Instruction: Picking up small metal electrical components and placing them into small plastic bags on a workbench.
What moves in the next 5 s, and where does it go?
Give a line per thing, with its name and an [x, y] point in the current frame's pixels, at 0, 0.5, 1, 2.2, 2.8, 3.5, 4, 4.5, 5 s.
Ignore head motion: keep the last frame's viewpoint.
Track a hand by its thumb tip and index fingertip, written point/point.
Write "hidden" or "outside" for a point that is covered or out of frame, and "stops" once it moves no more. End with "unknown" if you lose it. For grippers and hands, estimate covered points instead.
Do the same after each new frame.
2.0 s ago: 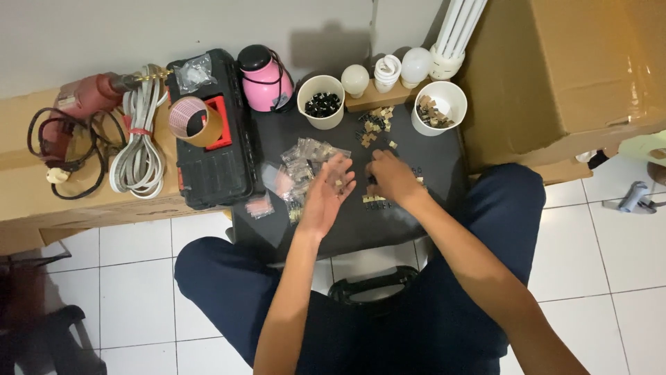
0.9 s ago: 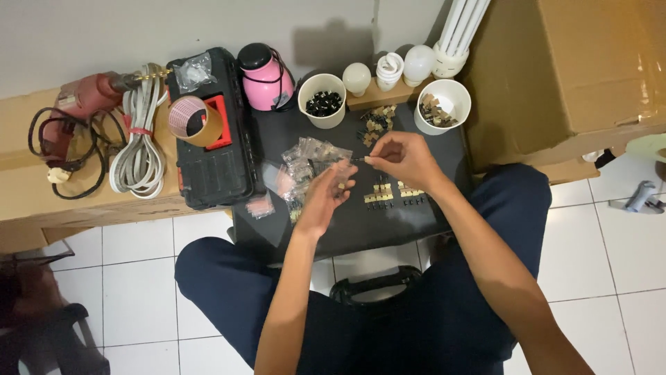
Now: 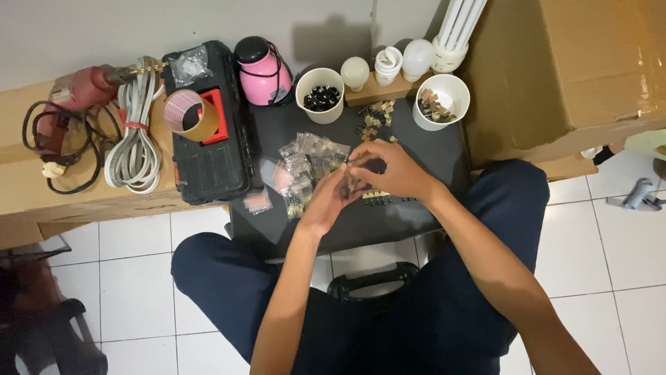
small clear plastic bag: [349, 181] [355, 172] [359, 174] [357, 179] [360, 178] [364, 180] [357, 179] [361, 173] [363, 173]
left hand: [345, 168]/[360, 172] [361, 183]/[359, 164] [365, 189]/[370, 166] [361, 191]/[374, 176] [359, 185]/[367, 170] [362, 183]/[370, 166] [364, 186]/[371, 167] [362, 183]/[361, 169] [363, 190]/[355, 167]
right hand: [352, 172]/[350, 162] [354, 180]/[348, 159] [373, 164]/[352, 157] [362, 170]/[364, 157] [364, 172]/[360, 161] [373, 174]/[369, 163] [362, 176]/[358, 161] [363, 164]/[362, 157] [366, 158]/[361, 153]

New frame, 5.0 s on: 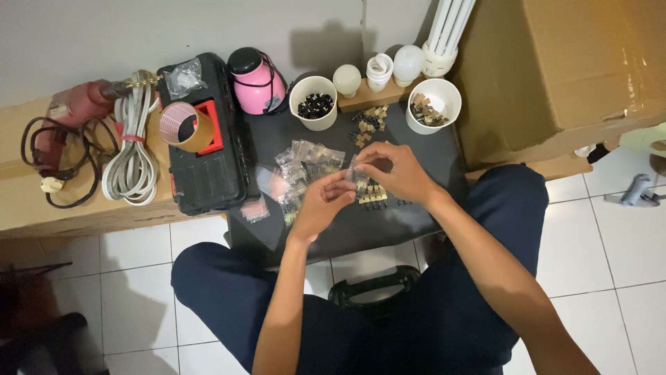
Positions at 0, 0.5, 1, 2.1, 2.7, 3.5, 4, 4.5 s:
small clear plastic bag: [357, 178] [348, 185] [348, 186] [342, 180] [334, 177] stops
left hand: [357, 195]/[350, 172] [330, 164]/[363, 173] [340, 170]/[360, 166] [340, 166]/[357, 165] [318, 163]/[341, 156] stops
right hand: [359, 163]/[354, 159] [349, 172]/[343, 162] [346, 182]/[340, 164] [348, 179]/[346, 162] [366, 183]/[366, 165] [369, 187]/[368, 173] [368, 190]/[366, 178] [364, 184]/[369, 173]

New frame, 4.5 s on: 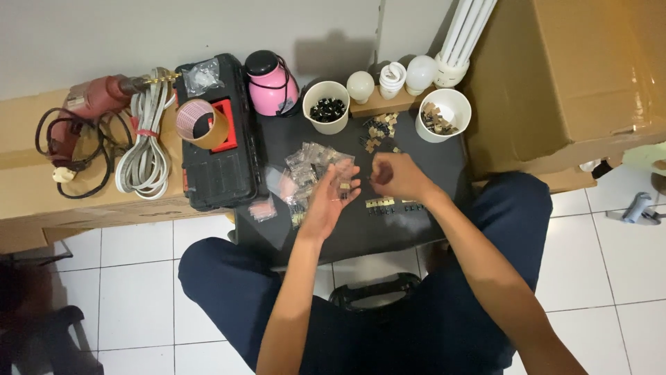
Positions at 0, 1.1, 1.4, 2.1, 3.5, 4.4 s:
small clear plastic bag: [343, 180] [358, 189] [357, 188] [362, 185] [358, 185] [348, 181]
left hand: [330, 167]/[349, 161] [354, 178]/[369, 179] [350, 174]/[369, 177] [368, 198]/[363, 166] [363, 184]/[363, 168] [336, 168]/[355, 162]
right hand: [373, 188]/[378, 178] [360, 180]/[356, 164] [362, 177]/[352, 161] [364, 175]/[355, 164] [361, 180]/[349, 164] [390, 196]/[386, 177]

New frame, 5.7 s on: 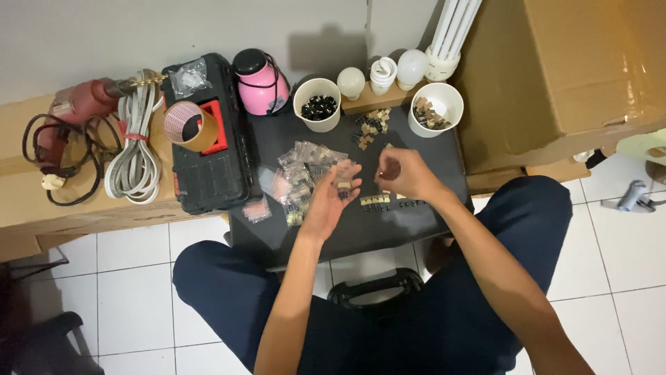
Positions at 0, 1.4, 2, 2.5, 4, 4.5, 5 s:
small clear plastic bag: [343, 180] [355, 188] [355, 187] [359, 177] [341, 179] [339, 179] [343, 183]
small brass and black electrical component: hidden hidden hidden [385, 190] [385, 190] [381, 179] [375, 165]
left hand: [333, 170]/[348, 162] [352, 175]/[367, 181] [355, 175]/[364, 167] [361, 188]/[358, 168] [327, 168]/[346, 161] [323, 167]/[346, 160] [329, 168]/[350, 163]
right hand: [379, 183]/[383, 176] [363, 177]/[348, 162] [360, 184]/[349, 165] [365, 167]/[358, 155] [380, 179]/[378, 173] [388, 187]/[387, 186] [380, 165]/[375, 163]

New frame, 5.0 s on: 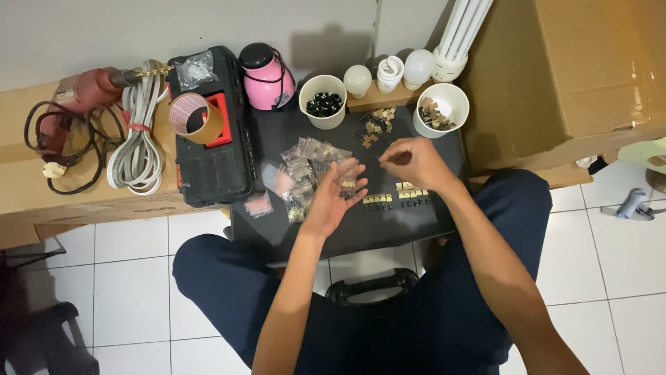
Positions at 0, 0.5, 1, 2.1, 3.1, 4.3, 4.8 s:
small clear plastic bag: [348, 180] [356, 182] [363, 187] [361, 173] [355, 175] [362, 176] [364, 177]
small brass and black electrical component: [381, 164] [370, 163] [366, 174] hidden hidden hidden hidden
left hand: [334, 165]/[355, 161] [350, 170]/[366, 168] [359, 175]/[375, 179] [364, 180]/[365, 166] [359, 178]/[364, 168] [373, 188]/[368, 170] [366, 181]/[373, 172]
right hand: [385, 163]/[380, 161] [379, 162]/[377, 151] [368, 179]/[369, 169] [368, 165]/[363, 157] [366, 177]/[362, 158] [367, 172]/[359, 152] [369, 170]/[359, 152]

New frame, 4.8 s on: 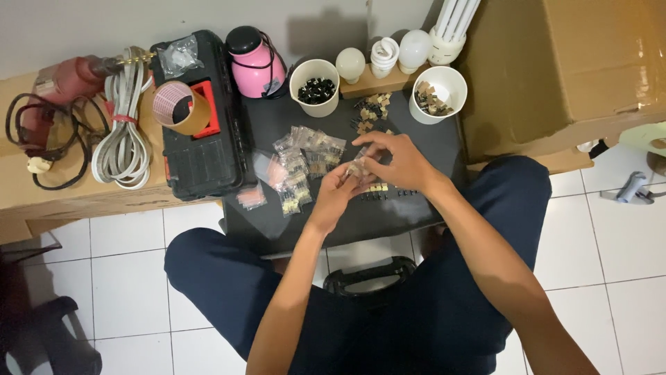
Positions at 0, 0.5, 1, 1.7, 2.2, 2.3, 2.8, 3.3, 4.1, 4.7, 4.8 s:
small clear plastic bag: [358, 167] [356, 170] [356, 171] [364, 164] [359, 173] [356, 171] [332, 164] [333, 166] [336, 169] [356, 174] [357, 174]
small brass and black electrical component: hidden hidden hidden hidden hidden hidden [363, 192] [363, 179] [365, 156] stops
left hand: [361, 171]/[368, 161] [371, 168]/[369, 158] [367, 172]/[370, 163] [364, 172]/[375, 168] [347, 159]/[370, 157] [342, 161]/[367, 158] [314, 153]/[336, 143] [317, 153]/[339, 142] [321, 155]/[344, 148] [348, 162]/[367, 162] [350, 162]/[368, 163]
right hand: [363, 159]/[353, 141] [365, 170]/[352, 142] [364, 173]/[350, 146] [366, 154]/[361, 136] [355, 165]/[350, 151] [354, 164]/[349, 146] [359, 183]/[356, 168] [357, 205]/[358, 191] [366, 150]/[370, 147] [368, 144]/[373, 133] [367, 149]/[371, 139]

